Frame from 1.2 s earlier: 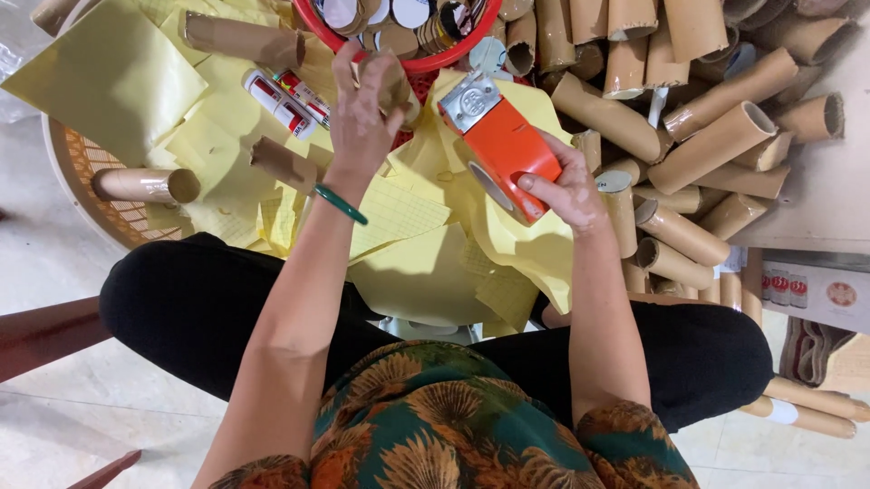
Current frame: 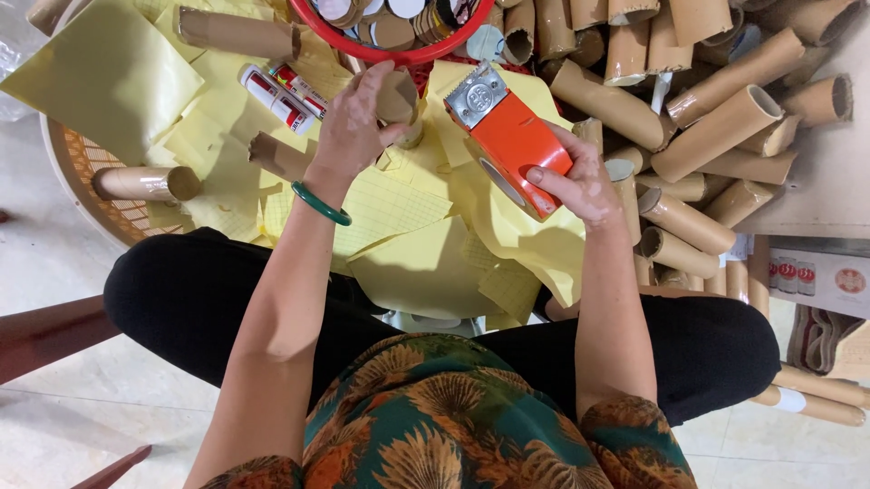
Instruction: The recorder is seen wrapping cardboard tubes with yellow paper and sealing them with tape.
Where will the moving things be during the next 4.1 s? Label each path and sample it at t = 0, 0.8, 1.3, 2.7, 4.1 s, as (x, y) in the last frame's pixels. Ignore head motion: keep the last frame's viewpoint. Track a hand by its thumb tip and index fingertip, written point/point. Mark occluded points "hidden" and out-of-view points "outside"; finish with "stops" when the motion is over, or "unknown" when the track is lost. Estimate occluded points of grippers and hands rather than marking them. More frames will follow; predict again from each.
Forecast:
orange tape dispenser: (511, 143) (543, 116) (547, 120) (540, 124) (481, 173)
cardboard tube with white label: (397, 106) (444, 190) (470, 214) (392, 121) (406, 116)
left hand: (408, 134)/(387, 58) (435, 151)/(419, 135) (478, 172)/(455, 170) (418, 142)/(358, 73) (402, 90)/(395, 78)
right hand: (530, 177)/(531, 126) (567, 155)/(567, 108) (568, 156)/(567, 113) (565, 160)/(560, 116) (472, 185)/(491, 146)

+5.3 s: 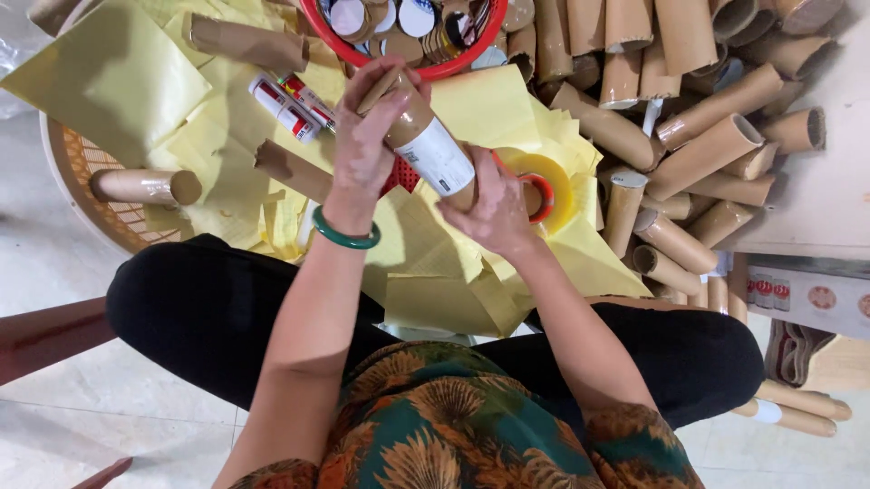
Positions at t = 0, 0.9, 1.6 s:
cardboard tube with white label: (427, 144) (442, 134) (378, 103)
left hand: (399, 94)/(393, 59) (433, 120)/(438, 107) (380, 152)/(386, 139)
right hand: (440, 205)/(467, 141) (452, 200)/(475, 148) (416, 124)/(426, 101)

